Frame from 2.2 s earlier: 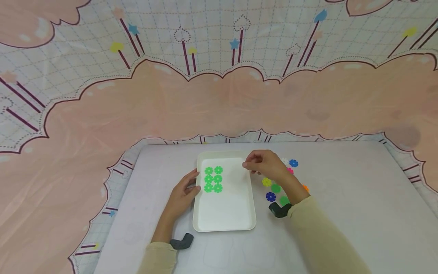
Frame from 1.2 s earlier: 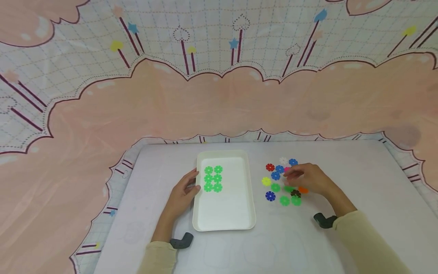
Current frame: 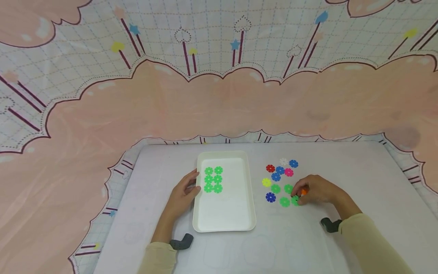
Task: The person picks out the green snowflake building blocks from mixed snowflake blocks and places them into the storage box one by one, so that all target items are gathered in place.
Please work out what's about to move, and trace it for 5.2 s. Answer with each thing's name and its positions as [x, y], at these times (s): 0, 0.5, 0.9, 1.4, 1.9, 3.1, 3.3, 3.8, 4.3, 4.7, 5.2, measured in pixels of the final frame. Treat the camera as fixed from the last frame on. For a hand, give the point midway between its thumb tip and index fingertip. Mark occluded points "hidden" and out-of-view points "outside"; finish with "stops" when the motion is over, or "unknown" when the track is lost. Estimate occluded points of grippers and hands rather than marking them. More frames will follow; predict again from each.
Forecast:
green snowflake block: [296, 201] [295, 199] [292, 194] [292, 193] [290, 185] [252, 174] [245, 174] [228, 177] [217, 185] [212, 195] [208, 197]
right hand: [289, 200] [289, 198] [288, 195] [289, 192] [284, 181] [246, 173] [239, 173] [223, 177] [213, 185] [210, 192] [206, 194]

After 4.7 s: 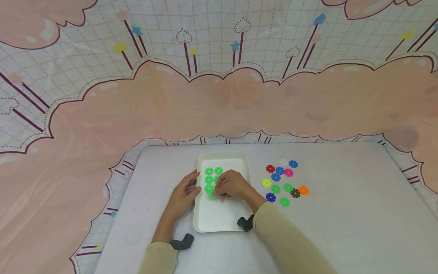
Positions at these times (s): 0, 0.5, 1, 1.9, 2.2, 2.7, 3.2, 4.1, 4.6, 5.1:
right hand: [210, 192] [206, 194] [209, 195] [209, 195] [209, 194] [210, 194] [209, 194] [211, 193] [214, 182] [230, 172]

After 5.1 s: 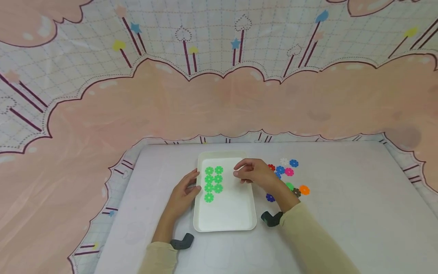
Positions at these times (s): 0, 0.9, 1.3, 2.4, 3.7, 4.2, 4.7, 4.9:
green snowflake block: [289, 186] [289, 186] [289, 186] [288, 187] [288, 187] [289, 186] [282, 184] [277, 185]
right hand: [230, 171] [272, 176] [280, 179] [282, 186] [283, 185] [284, 182] [277, 180] [272, 180]

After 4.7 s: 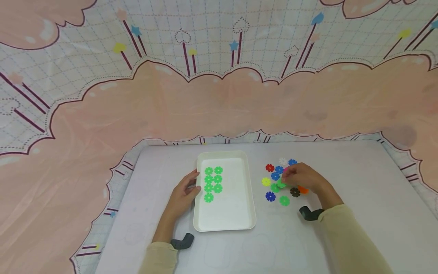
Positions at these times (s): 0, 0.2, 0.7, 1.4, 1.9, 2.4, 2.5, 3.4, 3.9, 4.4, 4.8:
green snowflake block: [281, 183] [276, 184] [263, 183] [246, 184] [235, 187] [226, 190] [225, 191] [218, 195] stops
right hand: [276, 180] [271, 179] [260, 178] [242, 182] [231, 185] [223, 188] [221, 188] [216, 193] stops

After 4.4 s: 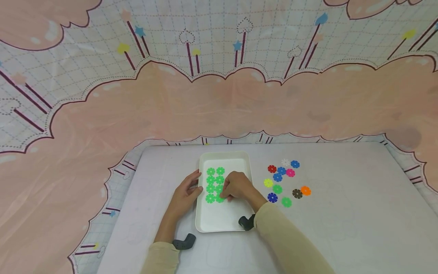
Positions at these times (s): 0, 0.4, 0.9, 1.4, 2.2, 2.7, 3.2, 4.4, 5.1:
right hand: [218, 195] [218, 194] [219, 190] [228, 180] [259, 182] [271, 189] [274, 195] [276, 192] [277, 190]

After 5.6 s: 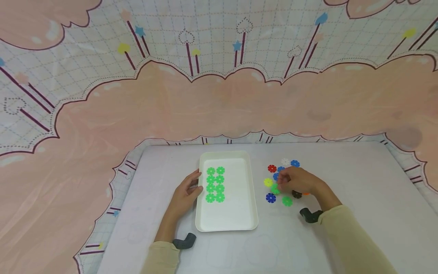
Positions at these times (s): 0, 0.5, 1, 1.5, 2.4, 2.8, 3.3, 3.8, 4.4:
green snowflake block: [275, 189] [265, 186] [251, 185] [237, 187] [218, 198] [213, 203] [210, 206] stops
right hand: [273, 186] [263, 184] [249, 183] [234, 185] [214, 193] [210, 197] [208, 200] stops

